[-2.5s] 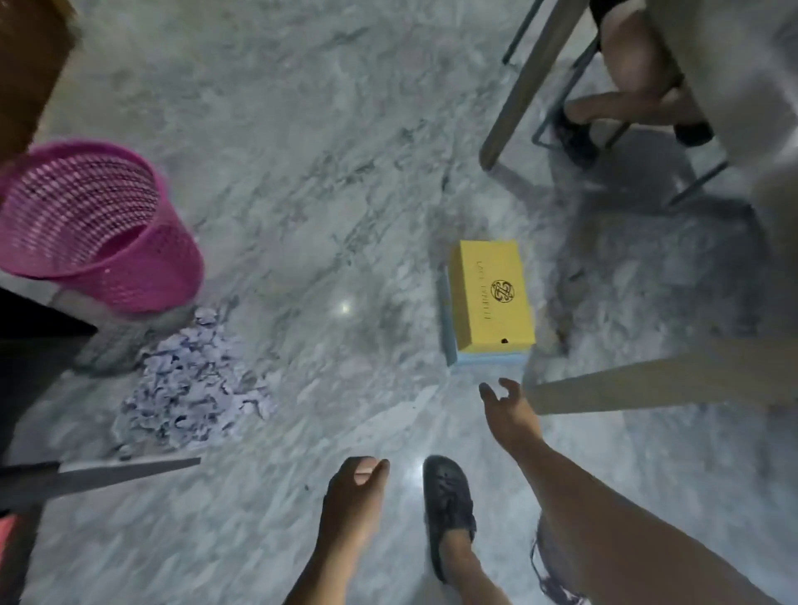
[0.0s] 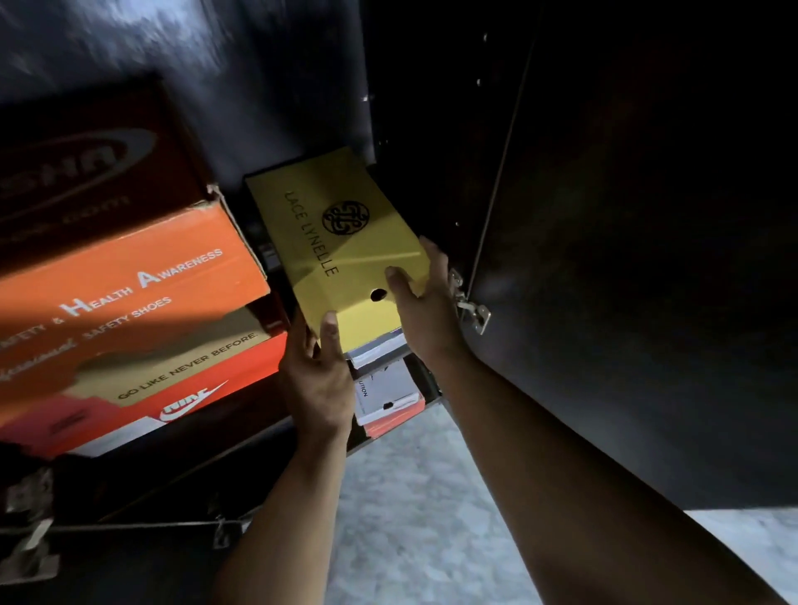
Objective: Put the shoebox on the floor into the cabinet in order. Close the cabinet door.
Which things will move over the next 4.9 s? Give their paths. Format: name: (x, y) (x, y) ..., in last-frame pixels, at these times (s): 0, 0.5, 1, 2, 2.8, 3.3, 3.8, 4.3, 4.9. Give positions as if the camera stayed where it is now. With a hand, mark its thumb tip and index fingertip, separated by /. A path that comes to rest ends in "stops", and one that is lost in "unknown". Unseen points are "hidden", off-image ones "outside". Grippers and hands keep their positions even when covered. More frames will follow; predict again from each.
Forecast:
yellow shoebox: (339, 243) (304, 269) stops
light blue shoebox: outside outside outside outside (511, 537) (310, 135) outside stops
dark cabinet door with silver handle: (125, 571) (125, 571) (125, 571) (125, 571) (125, 571) (125, 571) (125, 571) hidden outside

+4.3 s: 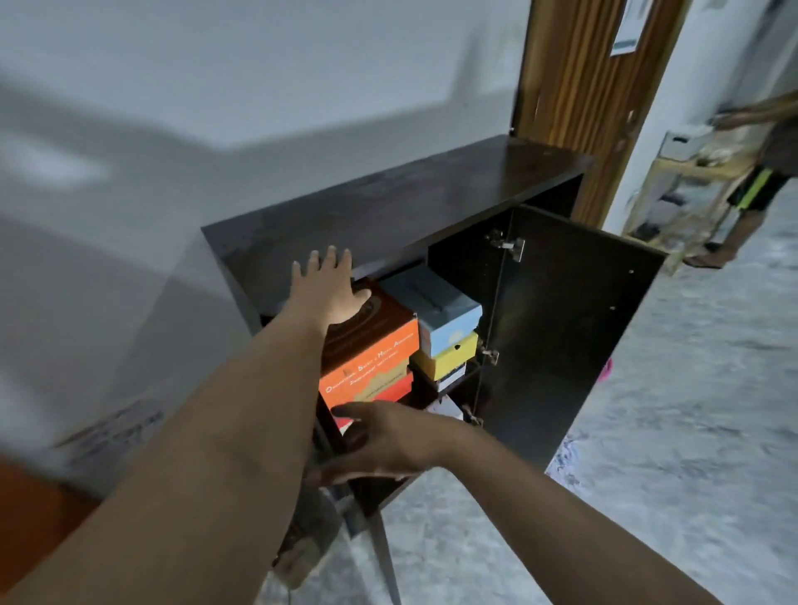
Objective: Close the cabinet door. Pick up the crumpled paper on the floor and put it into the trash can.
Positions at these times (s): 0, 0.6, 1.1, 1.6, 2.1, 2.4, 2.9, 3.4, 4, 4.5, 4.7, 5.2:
dark cabinet door with silver handle: (343, 499) (386, 421) (374, 395) (375, 380) (375, 380) (375, 380) (375, 380) (375, 380) hidden hidden hidden hidden
dark cabinet door with silver handle: (564, 331) (564, 331) (564, 331) (550, 344) (488, 348) (475, 343) (459, 341) (475, 408) stops
bunch of crumpled white paper: (565, 462) (565, 462) (565, 462) (565, 462) (565, 462) (565, 462) (565, 462) (565, 462) (565, 462) (542, 449) (550, 441) (576, 351)
left hand: (368, 284)/(346, 249) (374, 267)/(344, 249) (376, 281)/(345, 246) (392, 263)/(366, 226) (387, 264)/(361, 226) (392, 265)/(366, 227) (394, 266)/(367, 226) (557, 327)/(550, 317) (535, 448)/(538, 432) (527, 444)/(538, 439) (539, 433)/(545, 428) (567, 345)/(568, 344)
right hand: (318, 470)/(333, 405) (451, 340)/(487, 324) (409, 307)/(418, 292) (581, 243)/(621, 217) (514, 290)/(508, 286) (463, 277)/(459, 278) (445, 289)/(440, 278) (587, 386)/(594, 374) (551, 453)/(555, 443) (545, 456)/(551, 449) (563, 447)/(564, 441) (590, 354)/(590, 354)

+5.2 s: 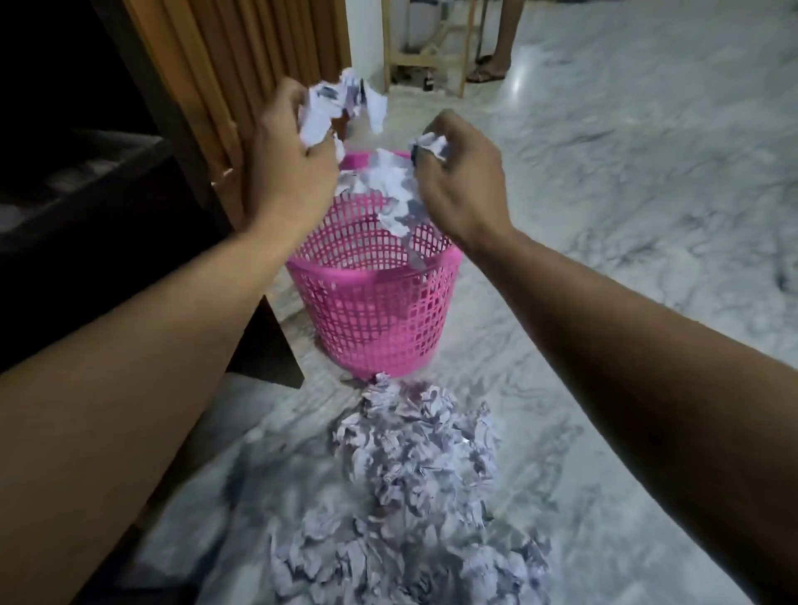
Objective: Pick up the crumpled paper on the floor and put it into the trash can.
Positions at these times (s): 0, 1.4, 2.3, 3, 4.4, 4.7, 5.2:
bunch of crumpled white paper: (372, 156) (412, 500) (399, 231) (408, 581) (384, 181) (413, 480) (413, 480)
left hand: (326, 138)/(326, 124) (389, 470)/(390, 462) (373, 207)/(367, 195) outside/(309, 518) (378, 204)/(364, 178) (393, 219)/(346, 134) outside/(402, 592)
right hand: (422, 146)/(420, 149) (428, 468)/(424, 445) (396, 181)/(416, 139) outside/(526, 522) (401, 195)/(410, 167) (426, 166)/(439, 124) outside

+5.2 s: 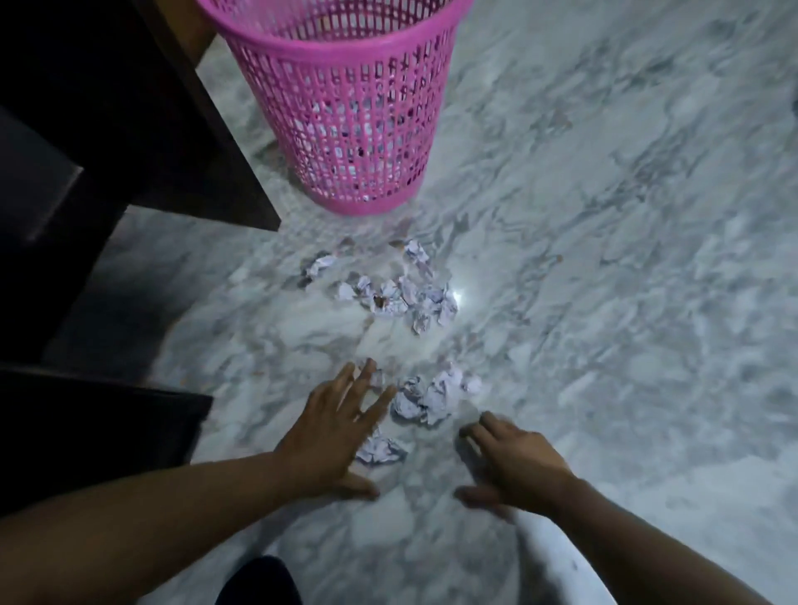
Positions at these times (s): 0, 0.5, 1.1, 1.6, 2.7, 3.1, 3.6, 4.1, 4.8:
bunch of crumpled white paper: (411, 362) (426, 348) (417, 361) (414, 336) (410, 286) (410, 286) (401, 287) (398, 319) outside
left hand: (389, 492)/(390, 385) (419, 384)/(419, 320) (381, 396)/(386, 348) (397, 349)/(380, 342) (368, 248)/(361, 203) (392, 297)/(373, 243) (368, 288)/(377, 280) (364, 305)/(353, 310) outside
right hand: (457, 486)/(464, 431) (472, 439)/(479, 400) (400, 411)/(422, 332) (407, 337)/(421, 344) (460, 130)/(451, 126) (449, 245)/(446, 239) (387, 318)/(400, 257) (397, 335)/(403, 327) outside

